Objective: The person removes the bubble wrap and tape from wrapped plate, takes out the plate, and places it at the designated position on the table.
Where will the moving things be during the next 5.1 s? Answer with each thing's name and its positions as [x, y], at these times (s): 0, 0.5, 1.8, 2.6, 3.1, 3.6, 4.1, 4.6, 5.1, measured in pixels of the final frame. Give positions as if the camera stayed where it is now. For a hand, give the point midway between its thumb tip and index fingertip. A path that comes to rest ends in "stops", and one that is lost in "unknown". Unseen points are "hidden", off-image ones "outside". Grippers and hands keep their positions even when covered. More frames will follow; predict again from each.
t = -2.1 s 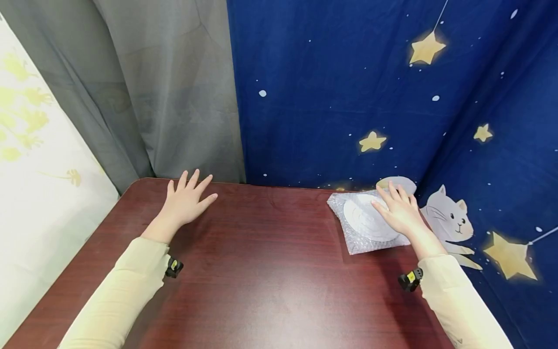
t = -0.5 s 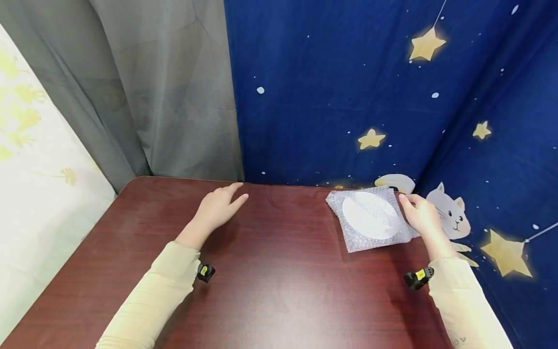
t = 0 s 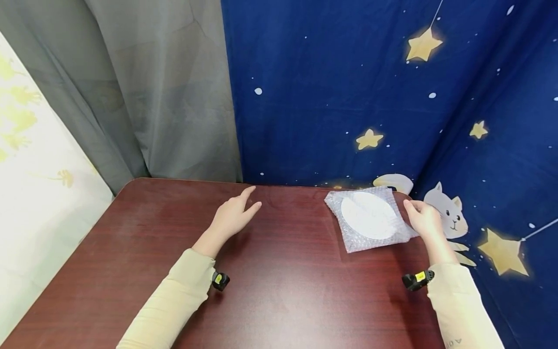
left hand: [252, 195] [268, 196] [303, 202] [314, 204] [320, 209] [329, 214] [332, 216] stops
right hand: [405, 201] [408, 206] [402, 208] [402, 209] [401, 212] [398, 215] [398, 215] [396, 218] [394, 220]

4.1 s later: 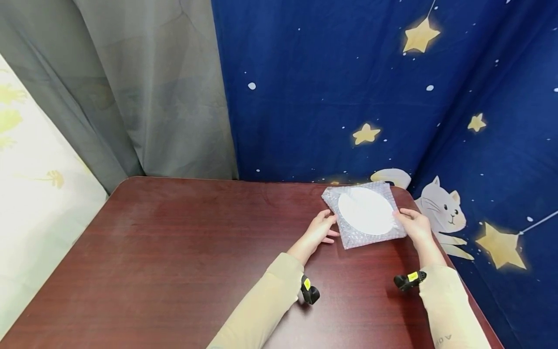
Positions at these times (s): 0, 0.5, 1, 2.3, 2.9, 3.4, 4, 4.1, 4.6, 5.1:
white plate with dark rim: [366, 210] [367, 210] [367, 211] [364, 208] [361, 208] [355, 206] [345, 204] [343, 204] [336, 205] [324, 208]
clear bubble wrap sheet: [367, 214] [368, 214] [368, 215] [365, 212] [361, 211] [355, 209] [345, 208] [343, 208] [335, 209] [323, 213]
left hand: [329, 213] [332, 214] [334, 214] [332, 210] [329, 208] [323, 207] [311, 206] [309, 206] [300, 206] [289, 210]
right hand: [395, 211] [393, 213] [391, 216] [389, 215] [386, 213] [381, 212] [371, 213] [369, 214] [361, 215] [349, 218]

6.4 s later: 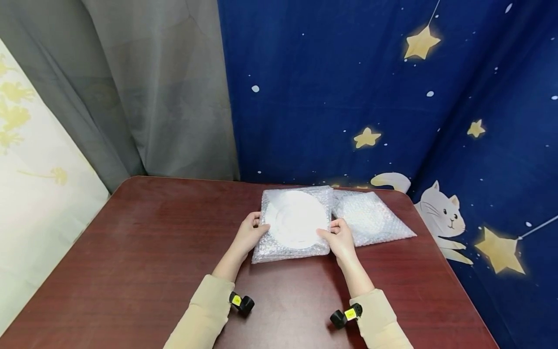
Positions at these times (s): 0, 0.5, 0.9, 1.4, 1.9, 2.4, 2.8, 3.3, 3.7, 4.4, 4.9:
clear bubble wrap sheet: [295, 224] [288, 227] stops
left hand: [262, 220] [256, 225] stops
right hand: [319, 231] [312, 234] [310, 234] [308, 232] [308, 230] [308, 229] [308, 223] [306, 223] [296, 226] [287, 237] [283, 242]

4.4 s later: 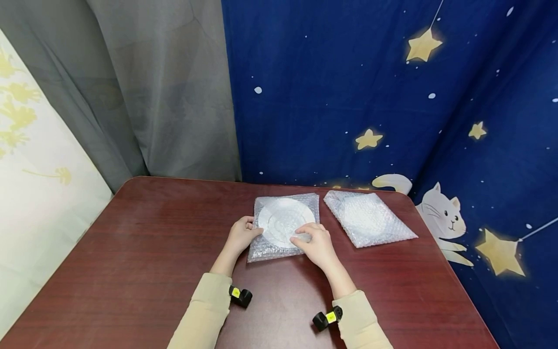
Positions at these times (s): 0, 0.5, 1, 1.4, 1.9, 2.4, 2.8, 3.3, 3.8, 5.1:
right hand: [288, 237] [285, 242] [282, 244] [282, 245] [281, 244] [283, 241] [289, 238] [292, 232] [295, 227] [313, 216]

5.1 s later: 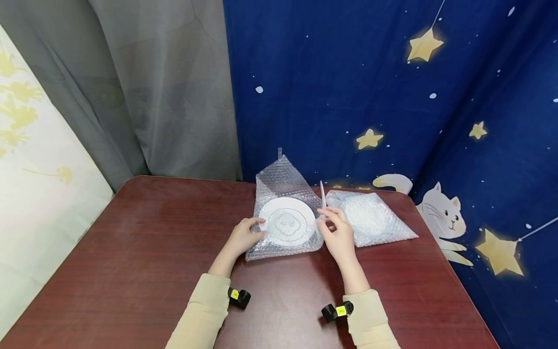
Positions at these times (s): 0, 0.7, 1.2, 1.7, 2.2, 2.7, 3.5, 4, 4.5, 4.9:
left hand: [261, 227] [261, 229] [261, 230] [259, 233] [259, 232] [257, 226] [242, 221] [234, 223] [225, 223] [217, 221]
right hand: [314, 216] [333, 217] [338, 222] [336, 224] [337, 224] [338, 224] [339, 227] [339, 232] stops

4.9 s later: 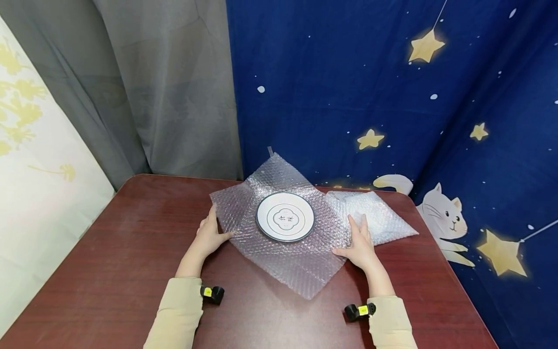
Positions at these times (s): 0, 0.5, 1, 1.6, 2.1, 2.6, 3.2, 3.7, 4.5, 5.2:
left hand: [217, 218] [213, 219] [209, 216] [216, 219] [223, 224] [230, 229] [244, 225] [251, 218] [256, 218] [256, 220]
right hand: [338, 233] [340, 231] [340, 231] [337, 230] [331, 235] [323, 239] stops

